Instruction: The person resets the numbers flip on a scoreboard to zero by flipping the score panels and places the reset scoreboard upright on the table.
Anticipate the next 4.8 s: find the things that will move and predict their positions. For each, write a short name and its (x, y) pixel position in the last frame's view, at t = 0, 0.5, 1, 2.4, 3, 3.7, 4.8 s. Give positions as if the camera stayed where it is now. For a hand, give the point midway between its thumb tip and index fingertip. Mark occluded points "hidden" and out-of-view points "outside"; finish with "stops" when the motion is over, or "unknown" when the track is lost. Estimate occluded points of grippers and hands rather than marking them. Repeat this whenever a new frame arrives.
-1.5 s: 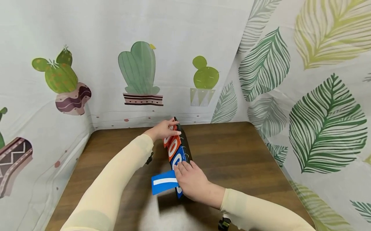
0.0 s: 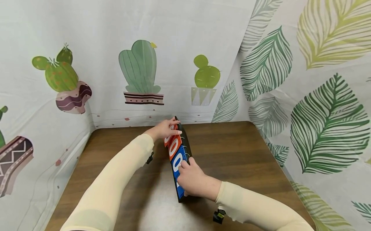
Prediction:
right hand: (178, 186) (179, 184) (181, 186) (188, 166) (193, 168) (194, 172) (209, 164)

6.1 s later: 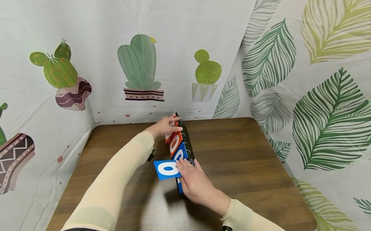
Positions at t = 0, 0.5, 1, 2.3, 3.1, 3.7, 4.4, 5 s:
right hand: (174, 169) (170, 173) (174, 171) (179, 176) (186, 167) (187, 165) (187, 166) (194, 167)

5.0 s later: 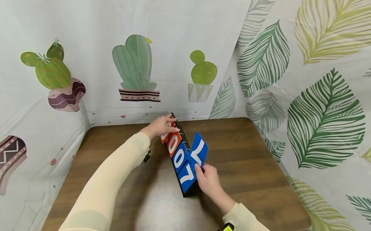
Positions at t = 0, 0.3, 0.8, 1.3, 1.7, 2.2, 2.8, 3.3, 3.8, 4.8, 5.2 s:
right hand: (191, 168) (189, 158) (184, 163) (179, 170) (180, 176) (181, 187) (182, 163) (195, 163) (193, 168) (196, 169) (199, 168)

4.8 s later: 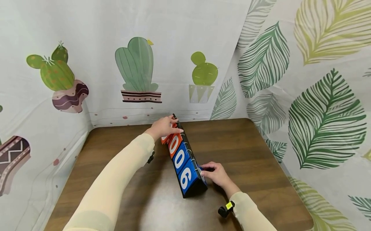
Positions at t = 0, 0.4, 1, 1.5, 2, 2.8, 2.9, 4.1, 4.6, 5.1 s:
right hand: (197, 169) (200, 169) (204, 163) (216, 154) (205, 153) (179, 158) (177, 159) (173, 183) (177, 191) (178, 190)

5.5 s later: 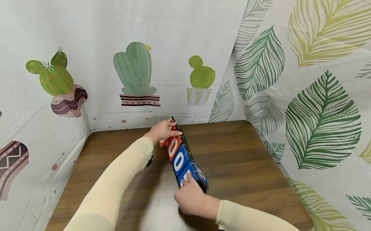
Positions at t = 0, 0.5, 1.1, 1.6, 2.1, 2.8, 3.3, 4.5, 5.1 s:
right hand: (175, 201) (193, 162) (193, 170) (197, 169) (200, 171) (199, 170) (209, 167) (218, 157) (204, 155)

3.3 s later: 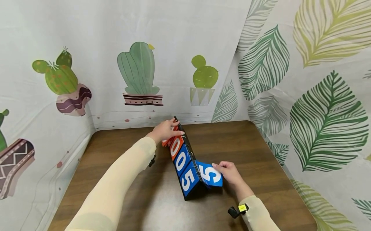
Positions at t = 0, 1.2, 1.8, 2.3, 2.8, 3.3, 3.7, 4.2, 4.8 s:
right hand: (211, 168) (220, 157) (206, 155) (189, 157) (174, 165) (174, 169) (180, 162) (174, 172) (174, 181)

